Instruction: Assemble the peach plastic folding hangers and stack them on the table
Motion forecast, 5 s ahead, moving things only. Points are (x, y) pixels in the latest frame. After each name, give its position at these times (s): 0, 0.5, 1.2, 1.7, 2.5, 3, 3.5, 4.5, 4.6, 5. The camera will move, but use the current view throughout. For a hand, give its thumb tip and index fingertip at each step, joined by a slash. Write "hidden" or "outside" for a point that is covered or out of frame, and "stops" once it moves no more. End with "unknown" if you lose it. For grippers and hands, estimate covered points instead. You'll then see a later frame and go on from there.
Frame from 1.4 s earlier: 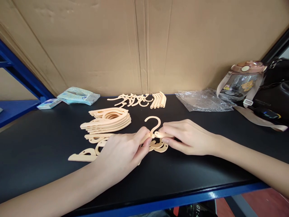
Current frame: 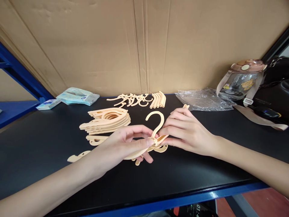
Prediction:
peach hanger body with hook: (151, 140) (148, 147) (148, 146) (148, 141) (162, 134) (164, 127) (169, 125) (168, 123) stops
peach hanger arm with holes: (166, 136) (164, 141) (162, 142) (165, 138) (201, 114) (209, 122) (209, 123) (206, 124) (206, 124) (213, 129)
peach curved hanger end piece: (155, 144) (155, 144) (155, 144) (155, 144) (155, 144) (155, 144) (155, 144) (151, 141) (146, 144) (139, 126)
left hand: (158, 139)/(158, 141) (158, 142)/(154, 147) (160, 142)/(151, 146) (157, 140)/(156, 141) (141, 168)/(148, 133) (96, 165)/(111, 143) (128, 158)/(133, 141) (140, 141)/(144, 144) (142, 139)/(147, 142) (143, 131)/(141, 121)
right hand: (161, 142)/(160, 137) (161, 146)/(159, 140) (162, 145)/(156, 140) (160, 140)/(157, 137) (163, 138)/(153, 128) (165, 132)/(156, 123) (165, 131)/(155, 125) (163, 127)/(156, 122) stops

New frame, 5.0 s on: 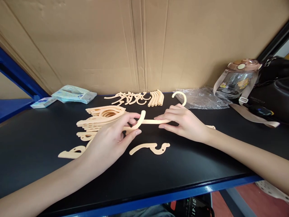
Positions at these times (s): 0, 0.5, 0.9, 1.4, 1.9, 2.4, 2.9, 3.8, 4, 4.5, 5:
peach hanger body with hook: (167, 121) (169, 118) (170, 119) (168, 127) (168, 122) (168, 125) (167, 126) stops
peach curved hanger end piece: (137, 124) (135, 118) (137, 125) (136, 139) (135, 122) (142, 138) (141, 140) (135, 132) stops
left hand: (140, 129)/(139, 119) (136, 122)/(134, 124) (136, 129)/(135, 133) (142, 139)/(133, 146) (135, 125)/(136, 128) (132, 132)/(136, 149) (146, 140)/(144, 128) (140, 130)/(129, 140) (139, 130)/(130, 141) (144, 135)/(127, 143) (144, 133)/(130, 142)
right hand: (160, 126)/(156, 121) (161, 123)/(160, 119) (162, 125)/(164, 123) (160, 136)/(162, 132) (161, 128)/(165, 128) (159, 130)/(162, 130) (159, 131)/(162, 131) (159, 132)/(162, 132) (158, 134)/(162, 134) (158, 135)/(165, 135) (158, 135)/(165, 135)

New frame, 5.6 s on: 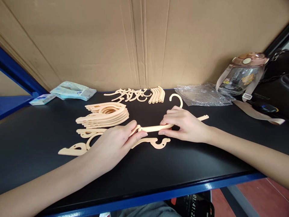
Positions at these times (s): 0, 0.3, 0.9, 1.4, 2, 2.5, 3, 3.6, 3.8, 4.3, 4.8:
peach hanger body with hook: (168, 126) (168, 126) (167, 129) (163, 131) (161, 131) (163, 124) (163, 122) (164, 125) (164, 126) (165, 125) (163, 124)
peach hanger arm with holes: (201, 119) (201, 119) (201, 121) (198, 120) (190, 114) (181, 115) (173, 115) (172, 121) stops
peach curved hanger end piece: (135, 130) (135, 130) (137, 134) (137, 139) (138, 143) (140, 127) (147, 122) (150, 127) (152, 127) (152, 130) (146, 129)
left hand: (145, 131)/(131, 140) (145, 130)/(129, 139) (140, 138)/(128, 143) (143, 139)/(127, 146) (144, 142)/(132, 148) (137, 135)/(147, 136) (140, 135)/(151, 132) (149, 149)/(150, 140) (146, 143)/(150, 140) (146, 138)/(149, 133) (141, 139)/(148, 128)
right hand: (159, 134)/(165, 132) (159, 134)/(166, 132) (159, 137)/(164, 136) (160, 138)/(164, 138) (161, 137)/(162, 138) (162, 131)/(158, 122) (161, 129)/(155, 104) (160, 136)/(151, 112) (161, 137)/(151, 118) (161, 134)/(164, 123) (161, 133)/(160, 122)

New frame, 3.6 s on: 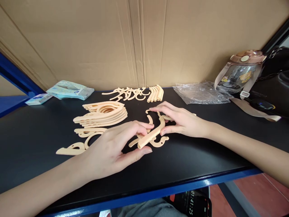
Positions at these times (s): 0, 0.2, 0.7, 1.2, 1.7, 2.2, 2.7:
peach hanger body with hook: (162, 124) (162, 124) (163, 123) (161, 122) (164, 120) (159, 117) (148, 120)
peach hanger arm with holes: (170, 119) (171, 120) (172, 118) (170, 118) (174, 113) (173, 114) (160, 126)
peach curved hanger end piece: (148, 125) (150, 125) (150, 128) (144, 128) (140, 131) (144, 114) (142, 107)
left hand: (147, 147)/(148, 138) (144, 141)/(148, 139) (144, 136)/(147, 131) (139, 137)/(146, 126) (140, 136)/(150, 130) (133, 122)/(141, 116) (149, 138)/(146, 109)
right hand: (158, 134)/(149, 110) (159, 136)/(150, 116) (159, 133)/(163, 122) (159, 132)/(158, 120) (163, 118)/(160, 108) (166, 127)/(160, 116) (160, 131)/(148, 124)

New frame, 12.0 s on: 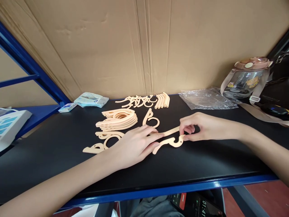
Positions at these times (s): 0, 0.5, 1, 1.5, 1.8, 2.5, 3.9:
peach hanger body with hook: (150, 125) (147, 127) (142, 128) (137, 130) (136, 129) (135, 128) (139, 130)
peach hanger arm with holes: (171, 131) (162, 141) (161, 142) (158, 142) (158, 139) (157, 136) (161, 144)
peach curved hanger end piece: (148, 116) (153, 119) (152, 120) (148, 122) (147, 121) (144, 116) (146, 116)
peach curved hanger end piece: (170, 142) (196, 118) (179, 121) (173, 124) (169, 130) (169, 132) (173, 143)
left hand: (158, 143)/(165, 136) (155, 138)/(152, 136) (157, 143)/(167, 139) (159, 144)/(161, 147) (162, 142)/(159, 142) (158, 138)/(158, 139) (164, 144)/(163, 138)
right hand: (183, 140)/(184, 139) (190, 103)/(186, 102) (177, 124)/(169, 119) (176, 122)/(171, 129) (171, 132)/(170, 135) (172, 135)/(175, 143) (171, 159)/(179, 145)

